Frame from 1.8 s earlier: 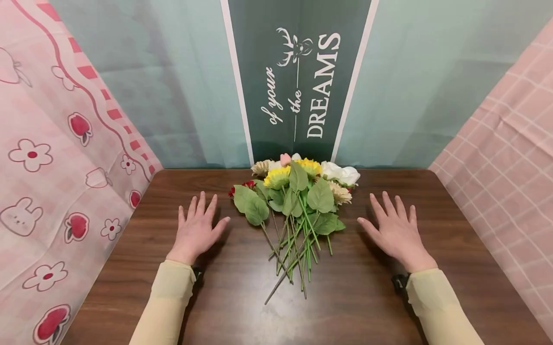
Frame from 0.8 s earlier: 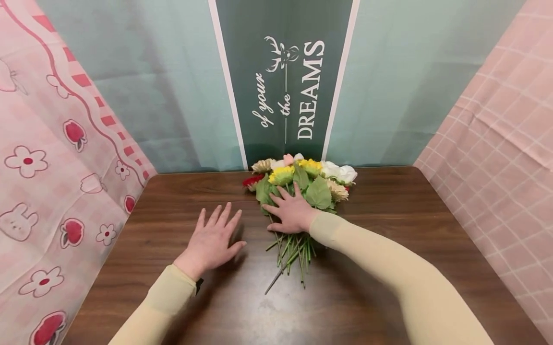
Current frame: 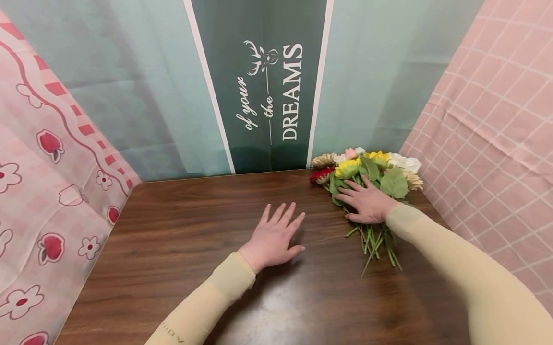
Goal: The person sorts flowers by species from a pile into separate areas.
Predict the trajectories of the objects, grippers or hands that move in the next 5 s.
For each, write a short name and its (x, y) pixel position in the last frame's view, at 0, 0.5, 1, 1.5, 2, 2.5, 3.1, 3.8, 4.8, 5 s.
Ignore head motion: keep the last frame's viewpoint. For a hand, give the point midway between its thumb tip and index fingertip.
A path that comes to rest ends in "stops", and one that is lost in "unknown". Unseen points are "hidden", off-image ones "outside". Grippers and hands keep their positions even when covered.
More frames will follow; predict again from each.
pile of mixed artificial flowers: (370, 194) (385, 191) stops
red flower with leaves: (335, 196) (350, 193) (351, 198) (353, 202) (328, 192) (267, 197) (252, 189) (233, 190) (139, 216) (145, 212)
yellow sunflower: (370, 179) (385, 175) (379, 180) stops
beige flower with leaves: (387, 208) (401, 205) stops
right hand: (346, 207) (363, 202) (368, 187) (374, 223) (341, 217) (281, 227) (275, 244) (273, 234) (262, 227) (278, 220)

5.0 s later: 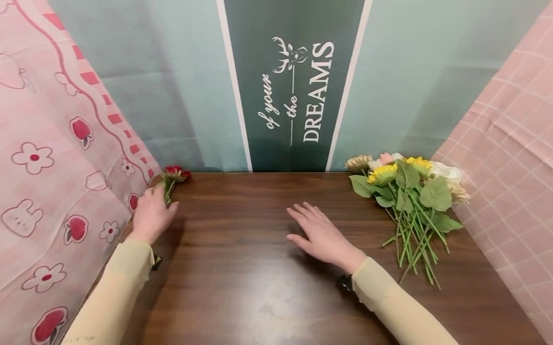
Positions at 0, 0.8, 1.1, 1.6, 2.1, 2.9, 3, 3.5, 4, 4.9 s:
yellow sunflower: (406, 195) (406, 195) (406, 197) (406, 197) (406, 197) (384, 184) (369, 187) (317, 190) (316, 191) (296, 195)
left hand: (183, 195) (349, 248) (362, 262) (366, 267) unknown
right hand: (294, 224) (420, 202) (419, 207) (415, 204) (415, 202) (390, 188) (374, 189) (320, 194) (319, 194) (309, 199)

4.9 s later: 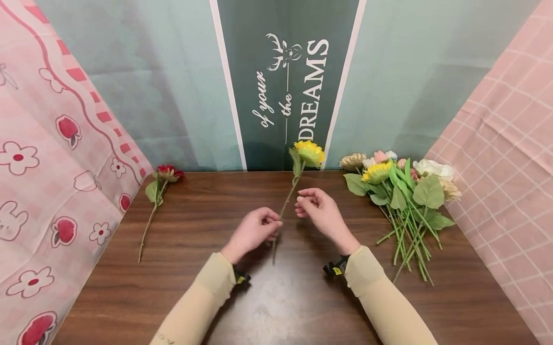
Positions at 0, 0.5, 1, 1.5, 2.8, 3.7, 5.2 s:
yellow sunflower: (290, 194) (174, 199) (158, 207) (164, 208) stops
pink tulip: (406, 195) (406, 195) (406, 195) (406, 195) (409, 197) (412, 190) (287, 200)
left hand: (283, 225) (169, 219) (150, 231) (169, 211) (375, 280) (361, 265) (293, 202)
right hand: (304, 198) (258, 215) (240, 234) (274, 220) (430, 211) (429, 207) (296, 237)

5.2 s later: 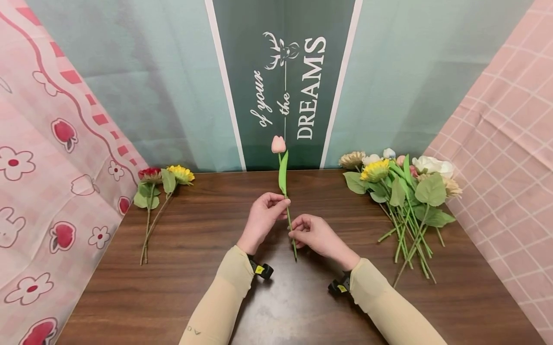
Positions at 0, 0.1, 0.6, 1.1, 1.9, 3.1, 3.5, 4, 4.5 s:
pink tulip: (286, 197) (287, 198) (242, 202) (223, 212) stops
beige flower with leaves: (424, 216) (424, 216) (424, 216) (424, 216) (424, 216) (422, 219) (422, 214) (346, 202) (313, 200)
left hand: (293, 200) (292, 201) (248, 205) (227, 213) (242, 201) (383, 287) (371, 271) (332, 238) (318, 238)
right hand: (296, 236) (295, 235) (294, 220) (272, 224) (326, 210) (433, 220) (430, 213) (353, 195) (320, 194)

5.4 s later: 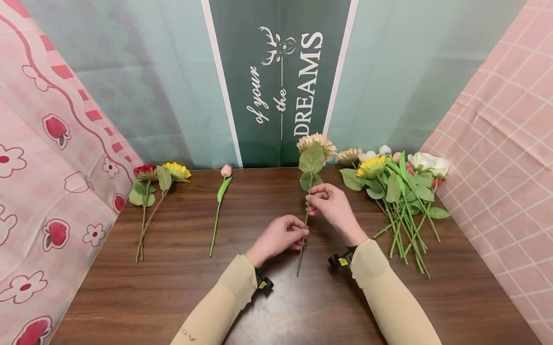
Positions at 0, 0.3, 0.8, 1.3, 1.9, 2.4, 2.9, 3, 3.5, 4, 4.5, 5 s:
beige flower with leaves: (308, 196) (304, 196) (192, 195) (141, 205) stops
pale blue tulip: (408, 186) (408, 186) (408, 186) (408, 186) (408, 186) (408, 186) (408, 186) (408, 186) (410, 186) (410, 187) (412, 179) (319, 187)
left hand: (313, 234) (305, 230) (195, 217) (139, 227) (141, 223) (226, 211) (348, 264) (363, 270) (375, 273) (373, 273) (359, 258) (321, 236)
right hand: (314, 195) (311, 194) (278, 207) (243, 221) (253, 227) (315, 202) (416, 186) (423, 187) (423, 190) (424, 194) (417, 182) (325, 190)

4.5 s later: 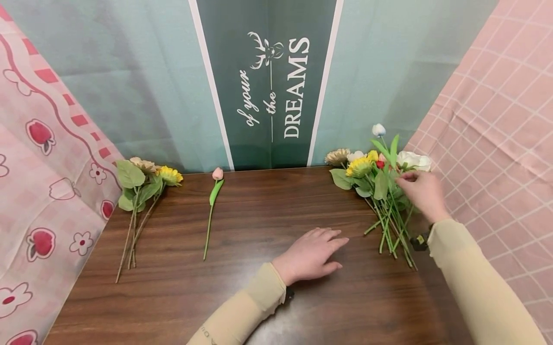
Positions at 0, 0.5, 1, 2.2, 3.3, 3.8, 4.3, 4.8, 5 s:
pale blue tulip: (397, 176) (310, 186) (295, 190) (292, 196) (215, 210) stops
left hand: (351, 254) (313, 235) (303, 237) (297, 227) (212, 232) (214, 227) (271, 228) (340, 253) (362, 262)
right hand: (402, 180) (316, 190) (300, 193) (298, 195) (256, 214) (268, 214) (330, 190) (400, 186) (405, 193)

